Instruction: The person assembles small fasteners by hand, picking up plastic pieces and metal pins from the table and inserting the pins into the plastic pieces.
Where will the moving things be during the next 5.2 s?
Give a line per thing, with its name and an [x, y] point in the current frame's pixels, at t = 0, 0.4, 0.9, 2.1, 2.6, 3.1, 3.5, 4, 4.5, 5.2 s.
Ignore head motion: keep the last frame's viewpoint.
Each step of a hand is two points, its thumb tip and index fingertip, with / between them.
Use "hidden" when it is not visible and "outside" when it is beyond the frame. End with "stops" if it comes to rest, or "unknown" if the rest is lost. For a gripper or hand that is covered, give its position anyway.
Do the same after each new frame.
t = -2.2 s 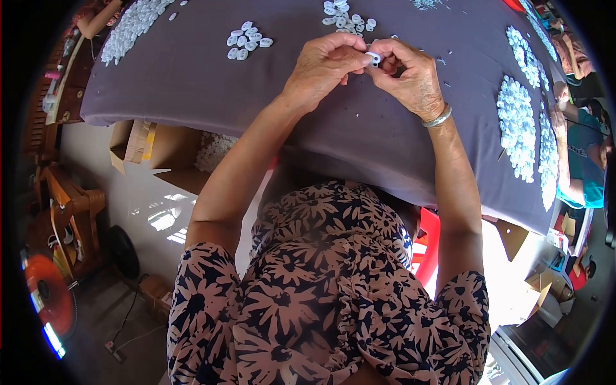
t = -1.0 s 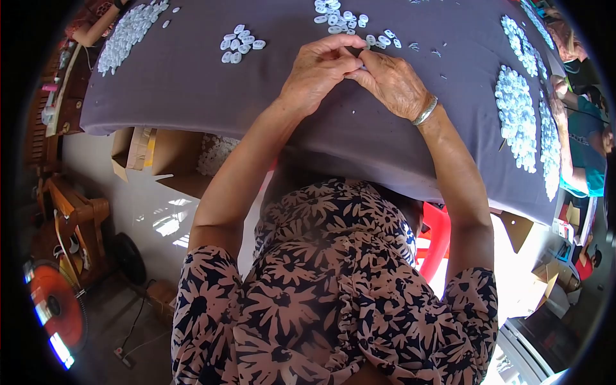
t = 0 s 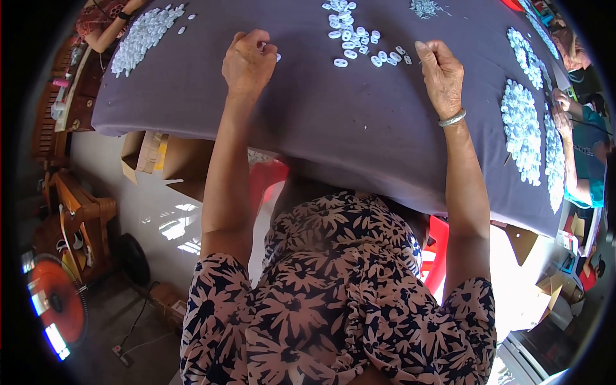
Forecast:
small white plastic insert: [350, 54] [350, 54] [354, 54] [363, 71] [363, 74] [371, 78] [375, 78] stops
thin metal pin: hidden hidden hidden hidden hidden hidden [383, 64] [375, 71] stops
left hand: [268, 48]/[268, 43] [324, 56]/[329, 49] [363, 58]/[361, 59] [363, 74]/[357, 49] [362, 74]/[357, 54] [369, 77]/[362, 56] [372, 80]/[364, 57] stops
right hand: [417, 45]/[420, 55] [405, 55]/[404, 50] [391, 61]/[393, 56] [373, 71]/[370, 51] [417, 71]/[419, 66] [446, 90]/[450, 91] [389, 64]/[384, 60] [379, 67]/[375, 67] [378, 67]/[374, 69] [377, 72]/[375, 73]

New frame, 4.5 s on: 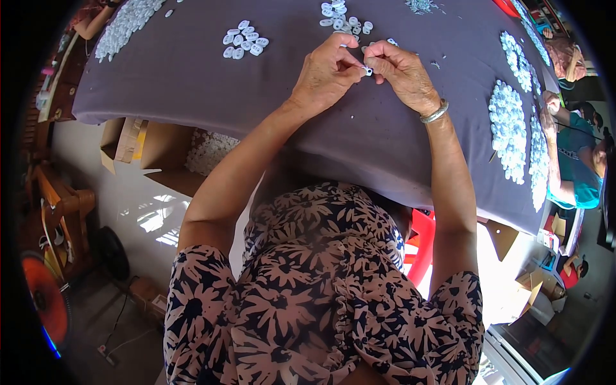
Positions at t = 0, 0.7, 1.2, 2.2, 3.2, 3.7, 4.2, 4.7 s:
white oval two-hole plastic shell: [387, 46] [387, 46] [387, 46] [387, 46] [386, 44] [368, 50] [364, 54] [360, 59]
left hand: [361, 70]/[356, 47] [362, 72]/[356, 47] [360, 71]/[354, 60] [359, 70]/[349, 47] [354, 62]/[346, 43] [357, 64]/[351, 44] [357, 67]/[353, 44] [355, 65]/[346, 42]
right hand: [369, 58]/[365, 59] [368, 63]/[365, 64] [368, 62]/[368, 64] [408, 44]/[404, 39] [389, 48]/[388, 42] [376, 49]/[370, 47] [371, 52]/[365, 50] [367, 59]/[362, 54]

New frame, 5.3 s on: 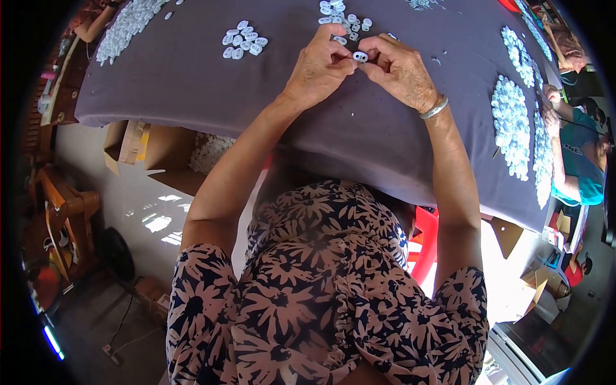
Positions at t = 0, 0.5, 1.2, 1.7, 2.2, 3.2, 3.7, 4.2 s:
small white plastic insert: [358, 62] [362, 63] [356, 68] [345, 59] [333, 51] hidden hidden hidden
white oval two-hole plastic shell: [360, 56] [363, 60] [357, 66] [347, 58] [336, 49] hidden hidden hidden
white oval two-hole plastic shell: [373, 43] [373, 43] [373, 43] [373, 43] [373, 43] [373, 43] [379, 53] [370, 67]
left hand: [355, 63]/[344, 35] [357, 62]/[353, 39] [350, 61]/[352, 38] [351, 62]/[352, 44] [330, 48]/[334, 36] [340, 44]/[336, 43] [343, 38]/[338, 52] [342, 46]/[337, 49]
right hand: [365, 63]/[362, 49] [357, 75]/[359, 56] [351, 75]/[353, 58] [346, 76]/[353, 64] [373, 52]/[377, 43] [381, 48]/[374, 35] [380, 56]/[383, 51] [411, 43]/[414, 39]

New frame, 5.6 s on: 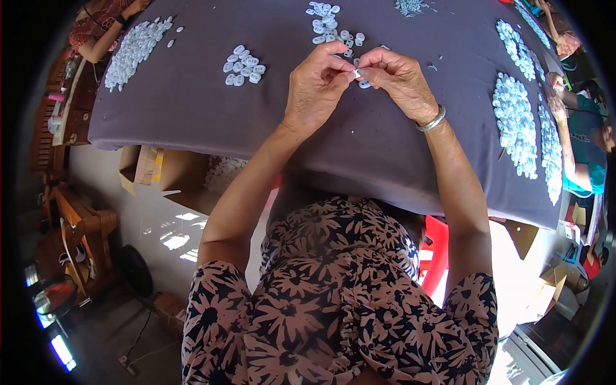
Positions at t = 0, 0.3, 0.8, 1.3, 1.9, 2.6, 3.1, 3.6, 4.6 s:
left hand: [352, 73]/[347, 50] [352, 72]/[348, 49] [350, 71]/[350, 49] [344, 75]/[354, 52] [345, 71]/[348, 61] [354, 75]/[356, 69] [356, 75]/[356, 64] [355, 74]/[352, 61] [355, 75]/[348, 57]
right hand: [364, 71]/[360, 70] [365, 69]/[359, 67] [362, 68]/[361, 65] [354, 72]/[349, 67] [357, 69]/[356, 71] [439, 52]/[446, 60] [400, 53]/[398, 56] [361, 55]/[355, 61] [356, 61]/[355, 63]

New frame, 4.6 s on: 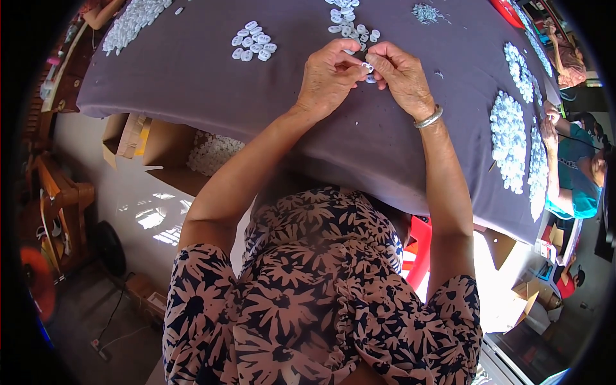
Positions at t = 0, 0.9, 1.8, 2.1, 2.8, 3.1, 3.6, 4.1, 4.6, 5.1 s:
small white plastic insert: [368, 67] [364, 63] [361, 63] [349, 54] [352, 56] [351, 56] [354, 57] [365, 63] [370, 71] [371, 72]
white oval two-hole plastic shell: [371, 79] [371, 79] [371, 79] [371, 79] [370, 79] [371, 80] [381, 72] [388, 64] [377, 58] [375, 59]
left hand: [366, 69]/[361, 51] [361, 63]/[359, 50] [358, 63]/[355, 46] [347, 55]/[343, 39] [348, 57]/[344, 42] [348, 57]/[343, 43] [350, 57]/[345, 43] [361, 64]/[358, 47] [367, 72]/[363, 55] [368, 73]/[364, 57]
right hand: [369, 56]/[366, 58] [374, 51]/[369, 54] [373, 63]/[369, 63] [401, 59]/[399, 55] [374, 81]/[373, 71] [375, 84]/[374, 75] [381, 73]/[382, 67] [389, 68]/[390, 64] [384, 56]/[382, 54] [382, 57]/[380, 56]

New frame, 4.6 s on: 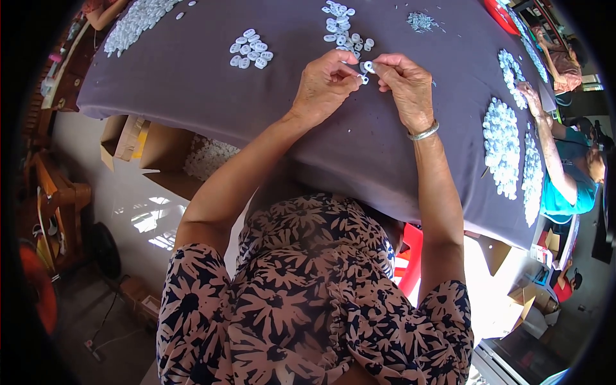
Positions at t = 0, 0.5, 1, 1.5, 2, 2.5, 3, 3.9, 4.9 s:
small white plastic insert: [363, 79] [364, 80] [364, 80] [361, 77] [363, 76] [361, 77] [360, 67] [358, 67] [351, 92]
white oval two-hole plastic shell: [370, 66] [368, 68] [366, 69] [363, 72] [365, 70] [363, 72] [361, 64] [359, 65] [352, 91]
left hand: [360, 80]/[357, 63] [361, 81]/[358, 65] [359, 81]/[358, 64] [357, 79]/[354, 60] [357, 68]/[359, 58] [359, 71]/[358, 57] [355, 65]/[355, 50] [353, 66]/[359, 60] [349, 86]/[354, 67]
right hand: [377, 64]/[375, 62] [375, 65]/[374, 64] [372, 70]/[368, 65] [363, 81]/[362, 69] [363, 81]/[364, 64] [358, 81]/[363, 57] [360, 73]/[359, 77] [360, 74]/[357, 73] [344, 98]/[357, 90]

